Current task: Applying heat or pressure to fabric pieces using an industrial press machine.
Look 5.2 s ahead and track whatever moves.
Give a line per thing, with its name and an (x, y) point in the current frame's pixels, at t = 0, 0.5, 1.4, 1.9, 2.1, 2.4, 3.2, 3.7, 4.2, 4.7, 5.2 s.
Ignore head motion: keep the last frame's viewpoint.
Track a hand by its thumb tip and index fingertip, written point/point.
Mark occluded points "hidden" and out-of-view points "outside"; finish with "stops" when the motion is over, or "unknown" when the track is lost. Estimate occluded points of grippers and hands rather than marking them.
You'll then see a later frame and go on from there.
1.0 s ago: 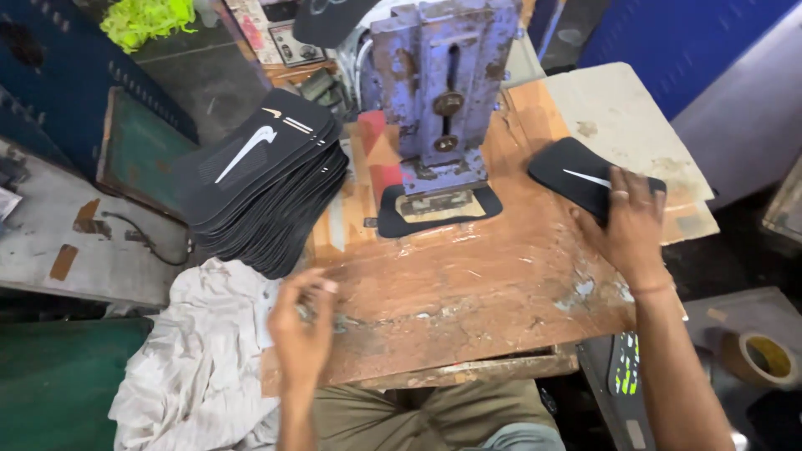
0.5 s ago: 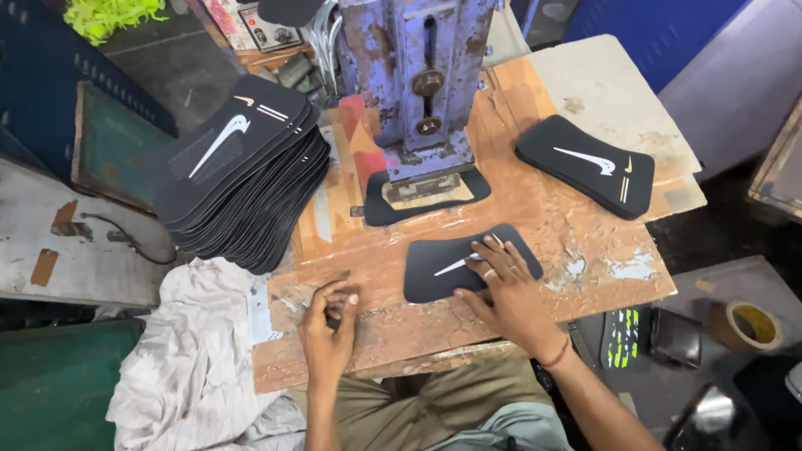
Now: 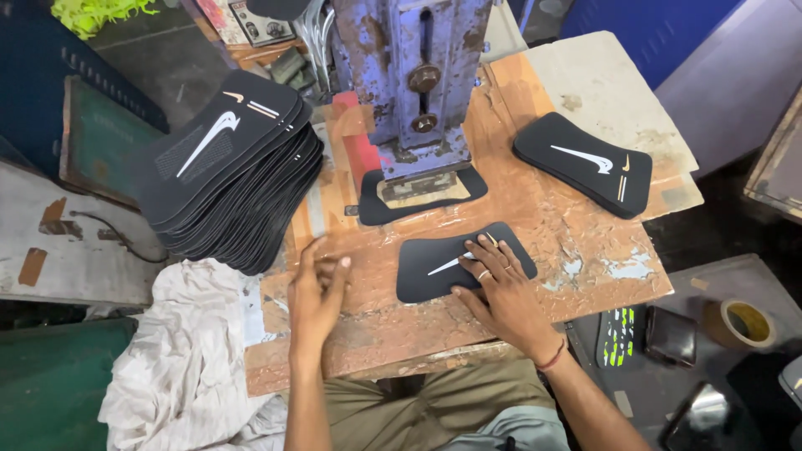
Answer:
black fabric piece with white swoosh: (422, 194) (422, 194) (427, 200) (338, 321) (350, 316) (355, 317) (359, 316) (226, 228) (131, 189) (204, 144) (201, 151)
black fabric piece with white swoosh: (465, 262) (467, 264) (461, 263) (421, 188) (410, 190) (409, 194) (424, 191) stops
left hand: (346, 262)/(326, 235) (351, 251)/(335, 227) (374, 218)/(370, 207) (295, 331)/(292, 327) (308, 314)/(288, 288) (357, 235)/(359, 204) (346, 321)/(329, 305) (203, 228)/(188, 216) (166, 255)/(179, 231) (246, 195)/(194, 114) (263, 210)/(209, 141)
right hand: (457, 291)/(464, 260) (457, 293)/(462, 263) (451, 304)/(457, 271) (398, 264)/(400, 214) (390, 265)/(392, 216) (393, 264)/(394, 220) (447, 311)/(444, 270) (448, 310)/(447, 269) (435, 314)/(434, 282) (452, 319)/(452, 283) (537, 227)/(542, 198)

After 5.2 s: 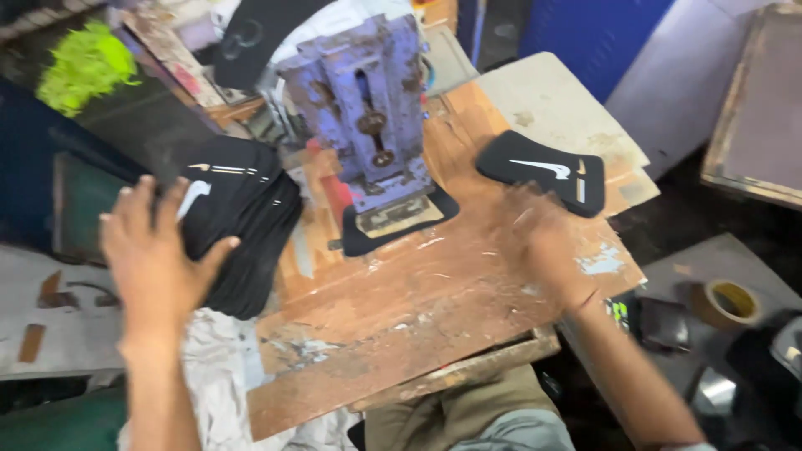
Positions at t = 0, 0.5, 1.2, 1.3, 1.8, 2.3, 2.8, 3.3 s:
black fabric piece with white swoosh: (399, 219) (399, 219) (304, 337) (306, 353) (317, 338) (309, 327) (299, 326) (318, 326)
black fabric piece with white swoosh: (541, 169) (454, 270) (433, 222) (408, 204) (390, 212) stops
left hand: (237, 244)/(180, 184) (326, 284)/(305, 254) (264, 366)/(263, 351) (274, 368)/(273, 354) (294, 344)/(293, 333) (285, 346)/(268, 340) (290, 345)/(278, 334) (309, 355)/(297, 338)
right hand: (502, 235)/(502, 207) (443, 308)/(444, 279) (404, 297)/(408, 242) (380, 274)/(382, 221) (365, 285)/(363, 240) (442, 319)/(436, 280) (442, 314)/(438, 277) (439, 307)/(439, 272)

